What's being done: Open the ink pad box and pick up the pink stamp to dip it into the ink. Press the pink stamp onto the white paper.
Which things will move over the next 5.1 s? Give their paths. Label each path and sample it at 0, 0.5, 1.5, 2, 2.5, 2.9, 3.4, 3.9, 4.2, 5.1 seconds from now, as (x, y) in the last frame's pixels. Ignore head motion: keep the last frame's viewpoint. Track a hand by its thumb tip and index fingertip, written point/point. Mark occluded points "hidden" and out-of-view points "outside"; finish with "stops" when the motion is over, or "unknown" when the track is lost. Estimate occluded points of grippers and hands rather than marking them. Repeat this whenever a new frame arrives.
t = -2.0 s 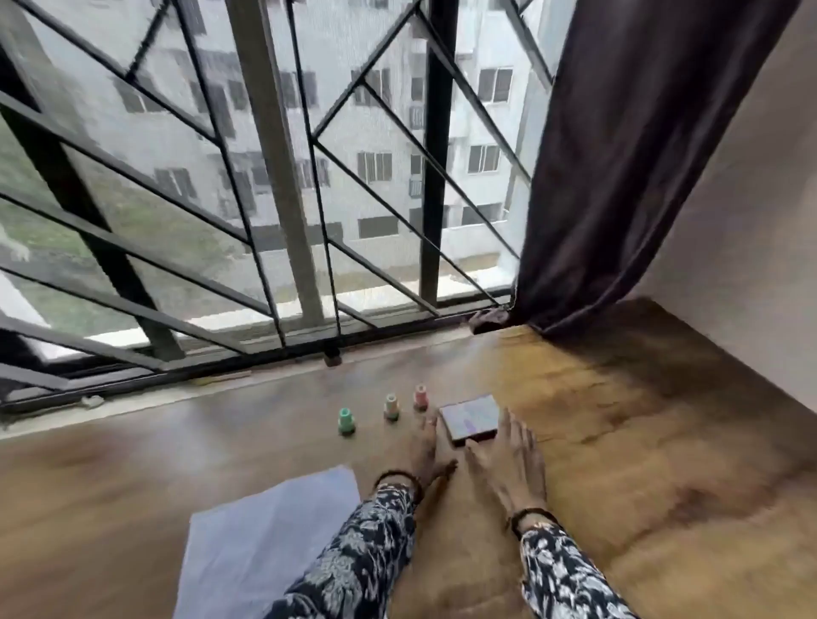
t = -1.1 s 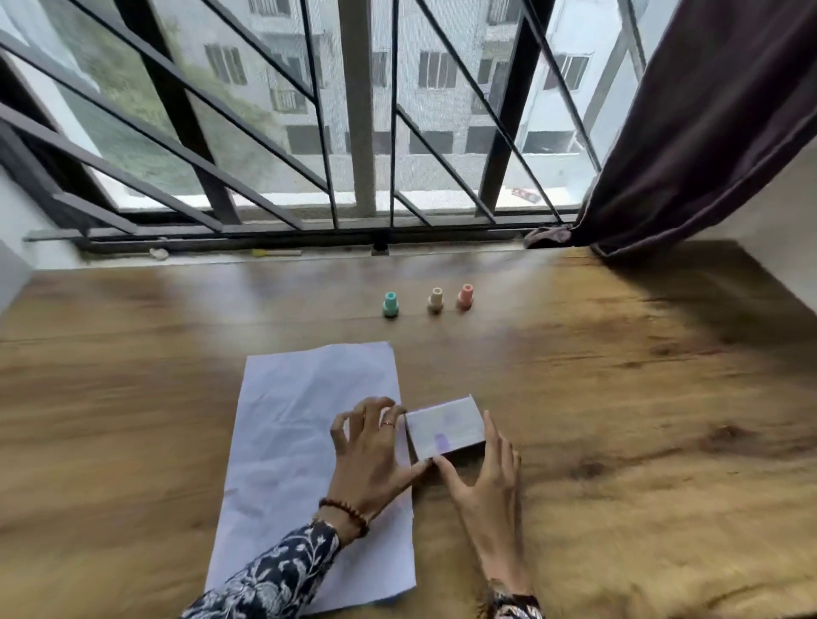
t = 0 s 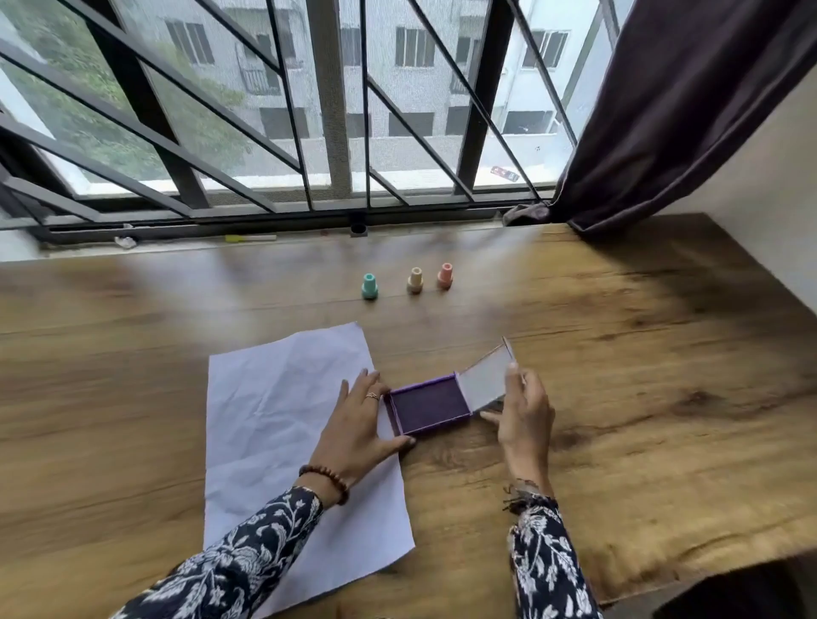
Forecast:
purple ink pad box with white lid: (444, 400) (456, 386) stops
pink stamp: (444, 276) (444, 276) (454, 281) (464, 342) (460, 379) (429, 389) (413, 387) (416, 383) (310, 380) (200, 363)
left hand: (415, 431)/(392, 376) (427, 420)/(398, 369) (454, 293)/(445, 281) (415, 355)/(417, 336) (416, 377)/(403, 335) (415, 426)/(404, 371) (414, 419)/(406, 370) (380, 409)/(371, 357) (230, 420)/(236, 393) (218, 449)/(217, 397)
right hand: (508, 365)/(498, 384) (512, 372)/(521, 361) (455, 284)/(453, 271) (471, 339)/(458, 336) (463, 390)/(461, 375) (430, 377)/(430, 385) (416, 371)/(416, 372) (414, 384)/(413, 384) (327, 377)/(312, 377) (205, 355)/(220, 356)

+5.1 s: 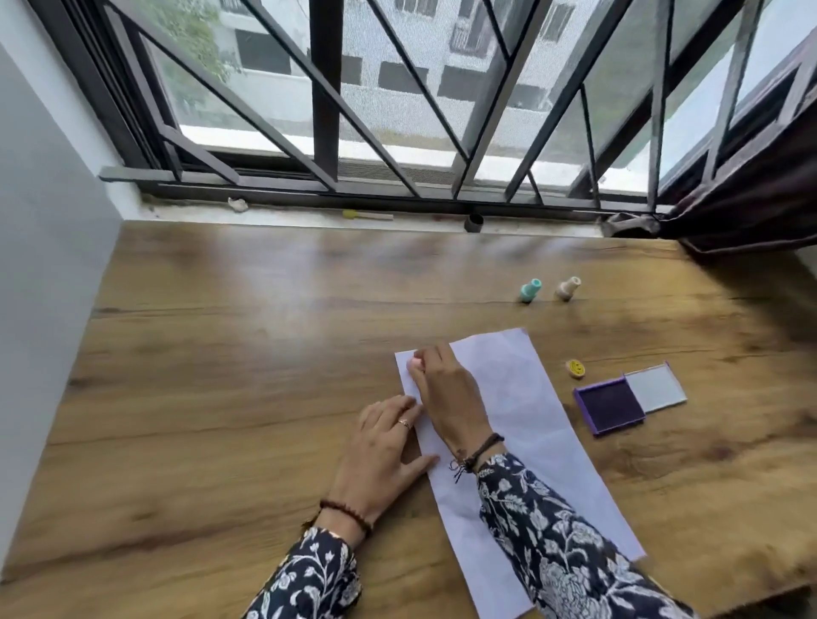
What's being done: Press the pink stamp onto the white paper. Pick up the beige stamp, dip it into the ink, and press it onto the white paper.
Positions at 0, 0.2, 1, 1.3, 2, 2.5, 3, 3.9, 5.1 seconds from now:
pink stamp: (415, 364) (412, 360) (429, 344) (543, 347) (634, 354) (636, 338) (612, 304) (606, 288) (606, 288)
beige stamp: (568, 288) (568, 288) (568, 288) (568, 288) (568, 288) (568, 288) (568, 288) (620, 343) (634, 405)
pink stamp cap with yellow smiley: (576, 368) (576, 368) (576, 368) (578, 366) (583, 362) (617, 338) hidden hidden hidden
left hand: (436, 450)/(421, 396) (427, 447)/(419, 399) (430, 450)/(422, 398) (463, 415)/(461, 390) (591, 366)/(586, 355) (623, 345)/(624, 335) (595, 316)/(576, 298) (627, 358)/(625, 343) (587, 401)/(589, 392)
right hand: (417, 355)/(419, 354) (414, 351)/(415, 353) (425, 346)/(427, 349) (551, 349)/(539, 347) (639, 353)/(643, 351) (650, 341)/(663, 334) (620, 303)/(618, 290) (626, 342)/(632, 328) (635, 403)/(633, 404)

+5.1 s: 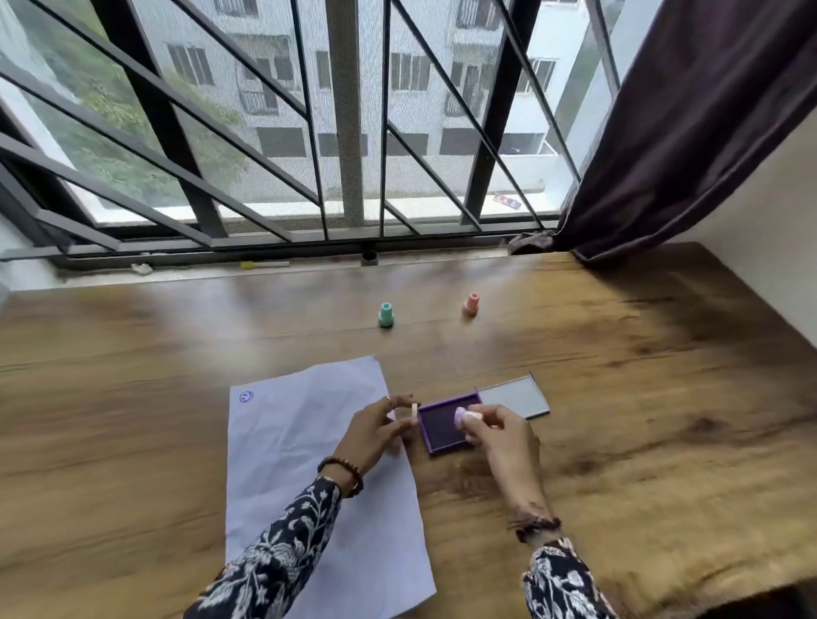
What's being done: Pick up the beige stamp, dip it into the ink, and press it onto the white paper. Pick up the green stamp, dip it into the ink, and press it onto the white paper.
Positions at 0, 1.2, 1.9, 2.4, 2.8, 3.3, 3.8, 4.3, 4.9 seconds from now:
beige stamp: (466, 417) (350, 416) (261, 382) (265, 384) (275, 379) (336, 405) (422, 379) (441, 308) (437, 307)
green stamp: (386, 314) (386, 314) (386, 314) (386, 314) (386, 314) (386, 314) (386, 314) (386, 314) (407, 327)
beige stamp cap: (415, 412) (264, 441) (224, 447) (221, 447) (222, 434) (316, 406) (406, 380) hidden hidden
left hand: (414, 417)/(418, 407) (263, 450)/(269, 424) (224, 454)/(240, 426) (221, 453)/(240, 426) (224, 443)/(232, 418) (317, 413)/(327, 404) (411, 392)/(417, 379) (407, 330)/(388, 313) (411, 339)/(404, 319)
right hand: (462, 414)/(462, 416) (357, 417)/(338, 419) (263, 376)/(264, 389) (269, 379)/(266, 385) (263, 379)/(263, 384) (331, 418)/(328, 396) (421, 383)/(419, 367) (439, 303)/(437, 292) (402, 325)/(403, 300)

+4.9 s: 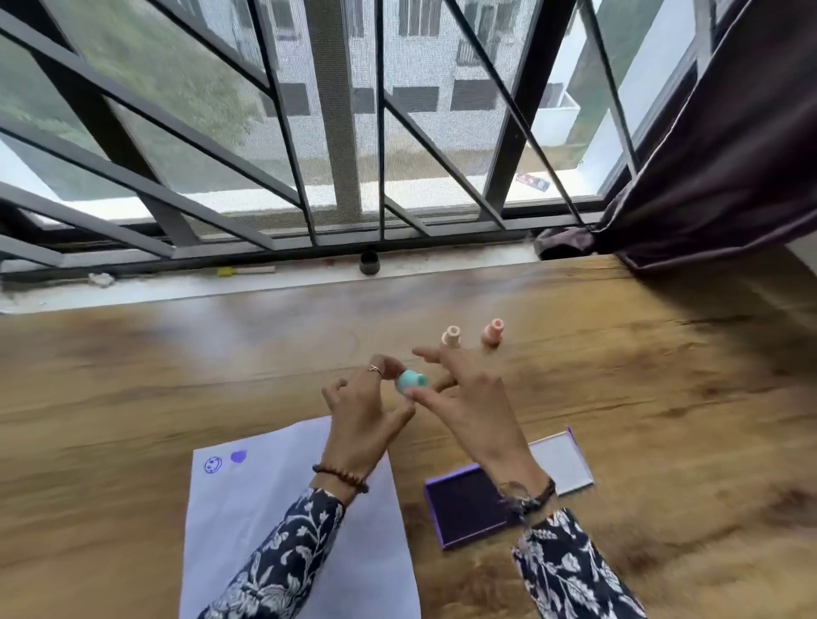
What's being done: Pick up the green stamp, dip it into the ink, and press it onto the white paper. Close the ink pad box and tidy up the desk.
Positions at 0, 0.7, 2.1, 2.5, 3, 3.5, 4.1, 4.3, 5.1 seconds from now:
green stamp: (411, 382) (490, 487) (311, 484) (257, 456) (261, 448) (266, 500) (351, 507) (390, 480) (396, 360)
green stamp cap: hidden (429, 508) (254, 550) (233, 551) (221, 562) (215, 530) (335, 507) (374, 479) hidden
left hand: (417, 395)/(407, 372) (439, 529)/(430, 498) (269, 560)/(266, 519) (234, 569)/(242, 535) (221, 576)/(240, 535) (222, 549)/(223, 524) (341, 525)/(348, 508) (383, 502)/(387, 474) (407, 373)/(382, 345)
right hand: (404, 387)/(406, 351) (499, 479)/(478, 488) (295, 500)/(305, 486) (250, 456)/(259, 440) (262, 439)/(266, 431) (263, 509)/(263, 484) (357, 519)/(350, 495) (391, 484)/(393, 473) (429, 369)/(418, 351)

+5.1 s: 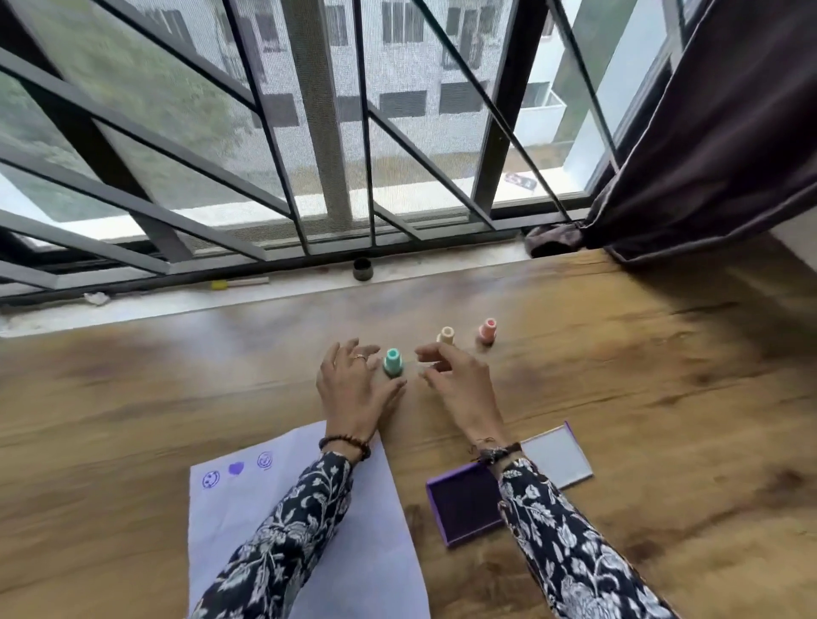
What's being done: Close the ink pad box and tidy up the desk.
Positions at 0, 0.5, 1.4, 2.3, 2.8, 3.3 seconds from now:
purple ink pad box with white lid: (483, 495) (502, 489) (467, 502) (463, 498) (462, 488) (477, 477)
left hand: (404, 376)/(378, 349) (461, 548)/(428, 468) (448, 545)/(423, 470) (445, 542)/(423, 471) (444, 522)/(422, 454) (448, 509)/(434, 483)
right hand: (425, 371)/(413, 352) (555, 473)/(583, 447) (444, 523)/(467, 501) (436, 518)/(468, 481) (429, 501)/(485, 458) (515, 493)/(513, 462)

